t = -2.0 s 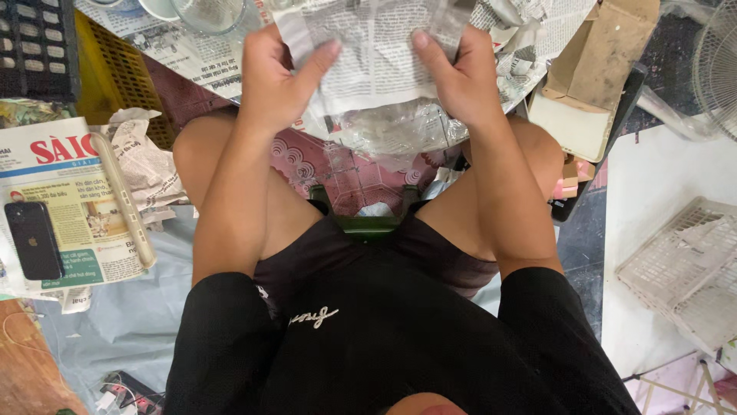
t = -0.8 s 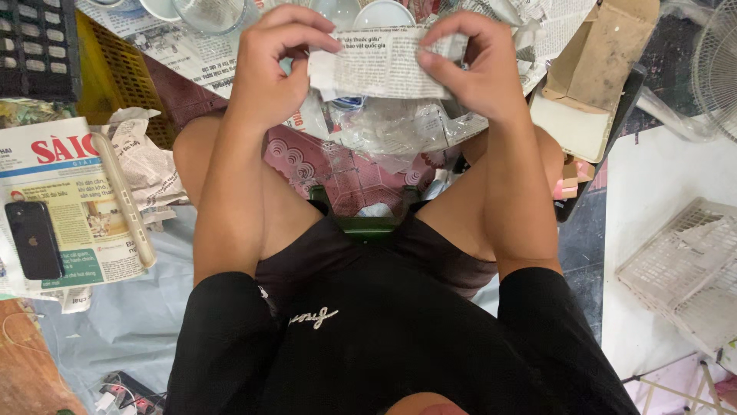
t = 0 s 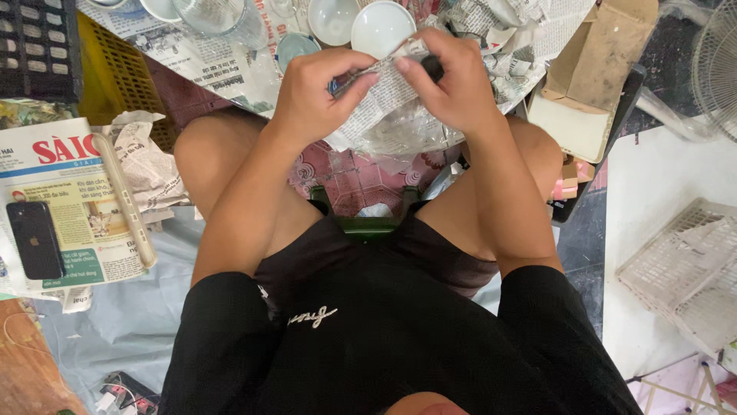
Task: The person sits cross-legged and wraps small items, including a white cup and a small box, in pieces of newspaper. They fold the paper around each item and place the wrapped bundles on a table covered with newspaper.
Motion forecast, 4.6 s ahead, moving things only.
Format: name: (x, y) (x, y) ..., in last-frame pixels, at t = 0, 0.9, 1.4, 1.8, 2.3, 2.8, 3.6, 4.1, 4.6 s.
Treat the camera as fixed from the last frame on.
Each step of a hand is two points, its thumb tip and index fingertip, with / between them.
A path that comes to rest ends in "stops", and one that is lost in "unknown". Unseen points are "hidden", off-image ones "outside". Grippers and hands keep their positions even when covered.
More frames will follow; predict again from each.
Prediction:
newspaper piece with large blue lettering: (378, 90) (377, 59) (384, 78) (378, 81) (381, 60) (383, 72) (388, 61) (373, 75) (304, 101)
left hand: (377, 80)/(371, 64) (365, 63)/(357, 54) (344, 63)/(360, 57) (341, 64)/(357, 58) (365, 61)/(364, 40) (341, 74)/(368, 74) (365, 61)/(367, 45) (359, 71)/(363, 59) (282, 102)/(274, 86)
right hand: (400, 65)/(409, 52) (391, 58)/(404, 60) (407, 52)/(403, 42) (396, 72)/(400, 52) (389, 65)/(392, 39) (413, 71)/(390, 69) (396, 63)/(390, 45) (399, 65)/(384, 64) (407, 126)/(434, 81)

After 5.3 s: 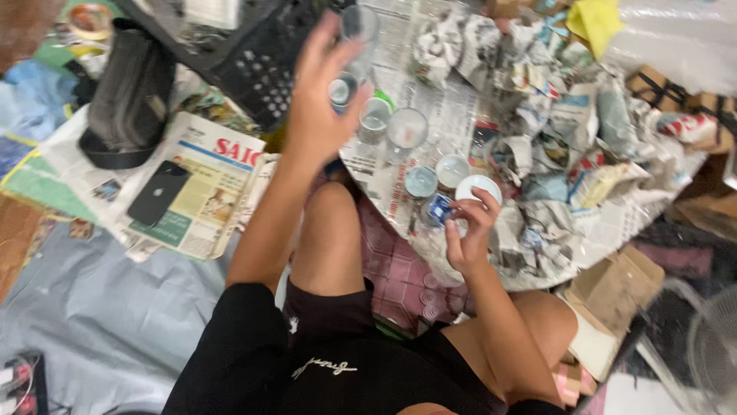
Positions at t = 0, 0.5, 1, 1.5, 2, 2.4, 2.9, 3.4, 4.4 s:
crumpled newspaper piece with light blue panels: (515, 156) (515, 156) (515, 156) (513, 152) (509, 155) (475, 178) (476, 189) (479, 189) (474, 195)
left hand: (366, 91)/(358, 50) (484, 192)/(502, 172) (484, 203)/(507, 183) (483, 207)/(506, 186) (480, 183)/(475, 135) (438, 153)/(470, 168) (452, 161)/(478, 180) (452, 156)/(481, 174) (446, 155)/(474, 173)
right hand: (450, 219)/(469, 203) (483, 207)/(494, 190) (498, 183)/(510, 164) (498, 177)/(528, 158) (486, 194)/(521, 167) (495, 203)/(491, 185) (456, 219)/(482, 202) (468, 225)/(496, 213) (478, 214)/(485, 205)

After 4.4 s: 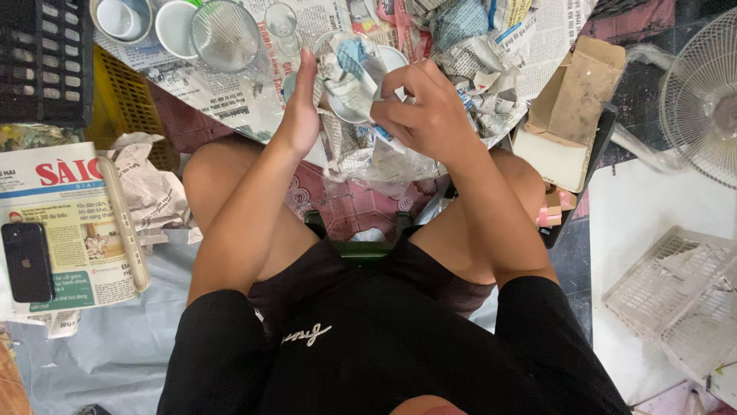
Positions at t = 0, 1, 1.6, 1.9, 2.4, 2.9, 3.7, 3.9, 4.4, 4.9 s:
crumpled newspaper piece with light blue panels: (351, 101) (316, 87) (325, 94) (330, 95) (330, 95) (370, 110) (388, 129) (390, 124) (388, 104) (381, 84)
small cup, tan outside and white inside: (351, 101) (397, 53) (381, 67) (381, 69) (380, 69) (382, 66) (388, 60) stops
left hand: (303, 54)/(354, 58) (243, 37)/(269, 26) (259, 48)/(275, 32) (266, 55)/(276, 36) (278, 54)/(287, 30) (328, 63)/(360, 59) (354, 91)/(350, 65) (336, 72)/(337, 63) (333, 63)/(332, 66) (332, 62)/(331, 52)
right hand: (372, 119)/(371, 106) (397, 81)/(404, 69) (382, 101)/(383, 94) (383, 100)/(381, 96) (389, 102)/(385, 98) (390, 126)/(387, 41) (405, 73)/(408, 59) (426, 67)/(427, 68) (455, 34)/(450, 46) (423, 54)/(425, 49)

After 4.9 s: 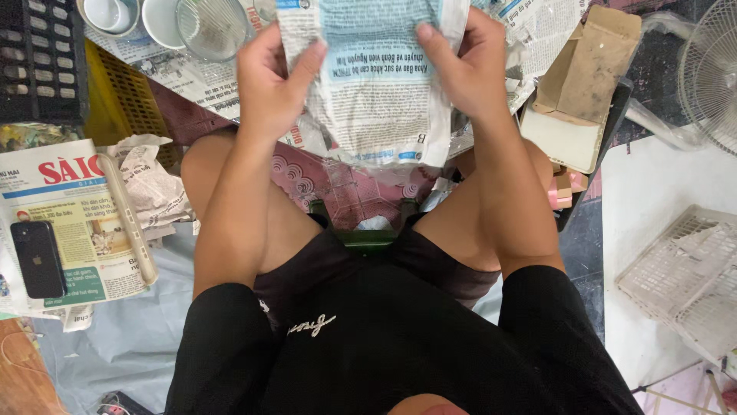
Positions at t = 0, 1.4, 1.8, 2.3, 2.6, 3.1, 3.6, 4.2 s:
crumpled newspaper piece with light blue panels: (374, 69) (381, 101) (366, 85) (364, 114) (361, 99) (392, 94) (369, 125) (365, 85)
left hand: (323, 46)/(322, 35) (316, 56)/(317, 66) (289, 41)/(307, 26) (348, 82)/(344, 70) (345, 73)/(342, 65) (346, 81)/(317, 87) (360, 111)/(353, 106) (336, 60)/(332, 59)
right hand: (422, 33)/(424, 28) (462, 59)/(436, 57) (428, 51)/(419, 41) (379, 89)/(381, 35) (382, 56)/(377, 52) (435, 21)/(433, 21) (376, 94)/(378, 67) (386, 73)/(392, 36)

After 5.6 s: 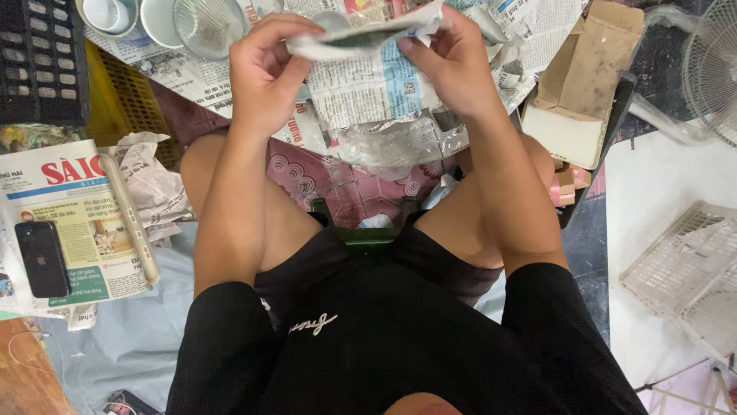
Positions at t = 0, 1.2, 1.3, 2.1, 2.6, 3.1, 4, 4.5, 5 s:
crumpled newspaper piece with light blue panels: (368, 69) (374, 164) (379, 183) (386, 192) (381, 176) (384, 179) (385, 186) (388, 180) (375, 168)
left hand: (309, 50)/(315, 35) (373, 145)/(372, 137) (379, 165)/(377, 156) (387, 183)/(383, 172) (374, 175)/(371, 164) (369, 178)/(374, 166) (371, 187)/(379, 173) (381, 178)/(380, 174) (374, 173)/(374, 163)
right hand: (403, 45)/(405, 21) (392, 148)/(402, 113) (398, 160)/(406, 133) (400, 150)/(402, 142) (391, 173)/(392, 161) (391, 169)/(395, 160) (393, 173)/(396, 157) (393, 169)/(397, 153) (384, 181)/(386, 159)

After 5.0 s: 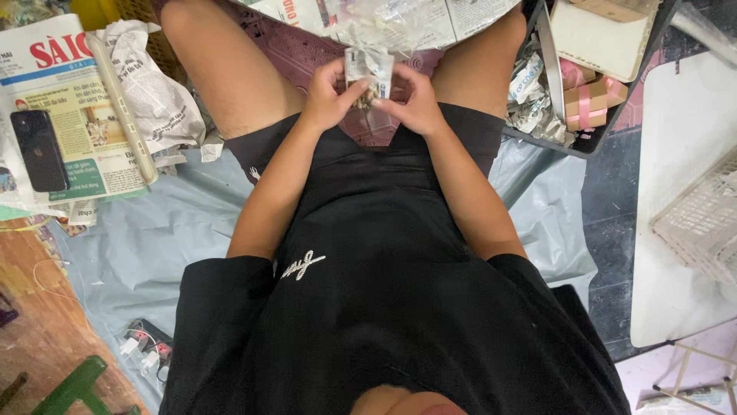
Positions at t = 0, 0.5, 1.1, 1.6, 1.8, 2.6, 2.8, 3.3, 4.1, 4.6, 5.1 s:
crumpled newspaper piece with light blue panels: (368, 78) (370, 80) (371, 89) (372, 91) (371, 89) (372, 79) (371, 81) (375, 92) (381, 94) (267, 45) hidden
left hand: (367, 84)/(368, 73) (361, 78)/(362, 72) (352, 91)/(365, 94) (373, 91)/(371, 83) (370, 89)/(368, 83) (367, 85)/(364, 80) (367, 83)/(364, 84) (371, 89)/(367, 89) (372, 100)/(368, 114) (233, 56)/(231, 46) outside
right hand: (379, 94)/(382, 68) (385, 83)/(386, 73) (392, 81)/(386, 80) (380, 87)/(383, 62) (379, 86)/(379, 71) (380, 88)/(378, 83) (379, 87)/(380, 80) (386, 81)/(382, 78) (394, 77)/(387, 71) (356, 88)/(350, 46) (291, 105)/(273, 79)

